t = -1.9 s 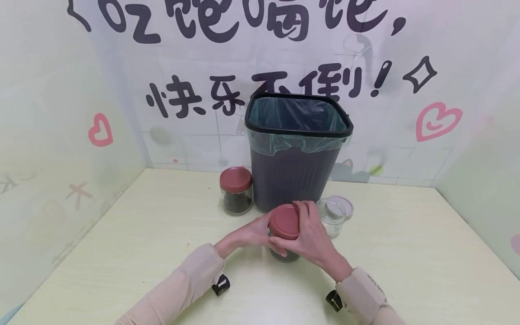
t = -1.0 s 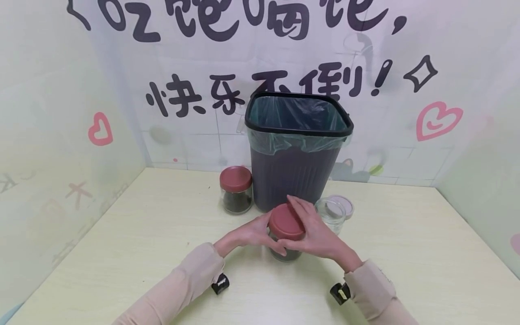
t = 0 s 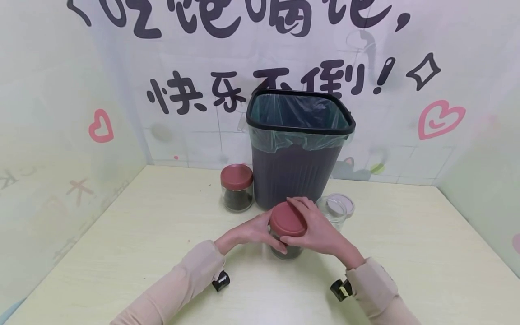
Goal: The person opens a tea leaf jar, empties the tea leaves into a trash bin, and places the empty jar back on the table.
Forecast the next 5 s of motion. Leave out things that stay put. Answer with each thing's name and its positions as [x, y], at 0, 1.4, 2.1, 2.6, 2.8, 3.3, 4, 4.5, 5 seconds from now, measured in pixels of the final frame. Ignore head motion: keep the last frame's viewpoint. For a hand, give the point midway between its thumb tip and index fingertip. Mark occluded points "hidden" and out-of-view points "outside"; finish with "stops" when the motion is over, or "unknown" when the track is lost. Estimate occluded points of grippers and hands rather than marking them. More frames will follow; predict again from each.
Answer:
red jar lid: [288, 219] [288, 219] [288, 219] [290, 218] [292, 216] [320, 219] [329, 249] [326, 246] [326, 242]
right hand: [277, 218] [280, 217] [278, 218] [280, 215] [281, 214] [307, 218] [321, 251] [320, 250] [316, 246]

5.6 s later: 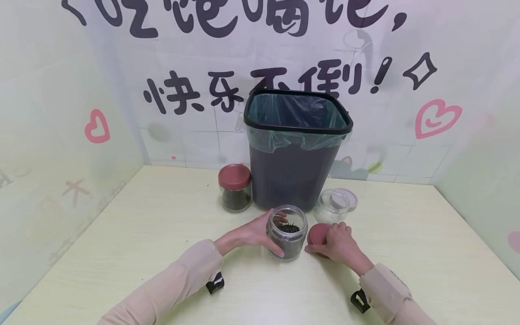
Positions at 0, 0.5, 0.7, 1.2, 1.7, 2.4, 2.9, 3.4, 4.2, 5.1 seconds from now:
clear tea leaf jar: [287, 233] [286, 233] [282, 232] [262, 221] [238, 191] [208, 127] [222, 84] [245, 74] [260, 79] [264, 80]
left hand: [278, 232] [278, 232] [275, 232] [257, 220] [236, 187] [204, 127] [214, 87] [234, 77] [251, 80] [254, 75]
right hand: [312, 244] [320, 239] [326, 234] [334, 212] [345, 162] [335, 121] [326, 115] [326, 122] [331, 121] [332, 121]

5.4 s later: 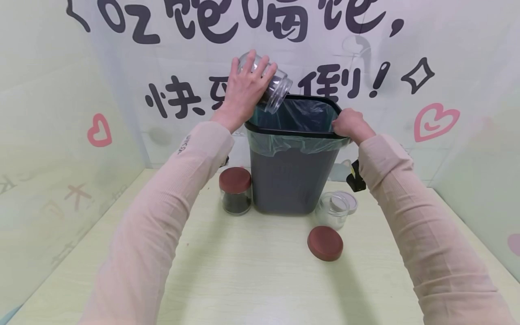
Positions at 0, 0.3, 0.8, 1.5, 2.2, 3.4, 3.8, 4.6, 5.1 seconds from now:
clear tea leaf jar: [265, 83] [268, 82] [271, 80] [274, 82] [277, 82] [283, 91] [285, 96] [284, 95] [287, 98]
left hand: [256, 81] [259, 79] [267, 77] [274, 78] [278, 81] [280, 92] [285, 96] [287, 97] [283, 102]

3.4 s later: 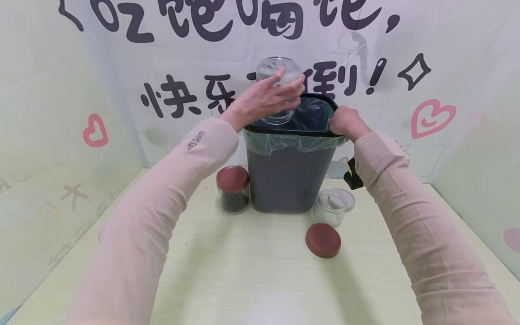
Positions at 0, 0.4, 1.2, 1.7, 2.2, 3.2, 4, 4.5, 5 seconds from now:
clear tea leaf jar: [278, 89] [280, 94] [280, 93] [283, 96] [282, 100] [275, 86] [248, 67] [211, 84] [203, 132]
left hand: [275, 90] [281, 94] [283, 95] [279, 100] [275, 106] [272, 85] [239, 72] [207, 84] [200, 130]

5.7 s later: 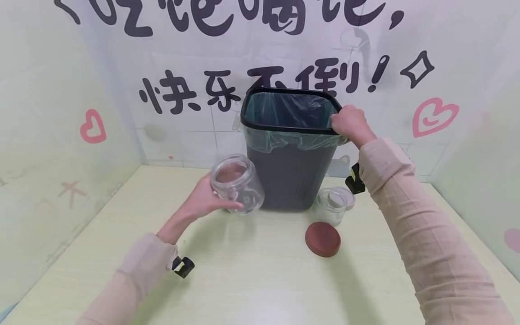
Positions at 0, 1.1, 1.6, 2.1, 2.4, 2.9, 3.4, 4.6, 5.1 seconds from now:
clear tea leaf jar: [238, 184] [281, 217] [286, 218] [289, 218] [292, 217] [296, 216] [303, 217] [306, 218] [307, 219]
left hand: [232, 187] [273, 217] [277, 220] [280, 219] [282, 218] [284, 218] [289, 218] [288, 215] [268, 206]
right hand: [331, 121] [332, 120] [332, 120] [332, 120] [332, 120] [332, 120] [332, 120] [332, 108] [347, 143]

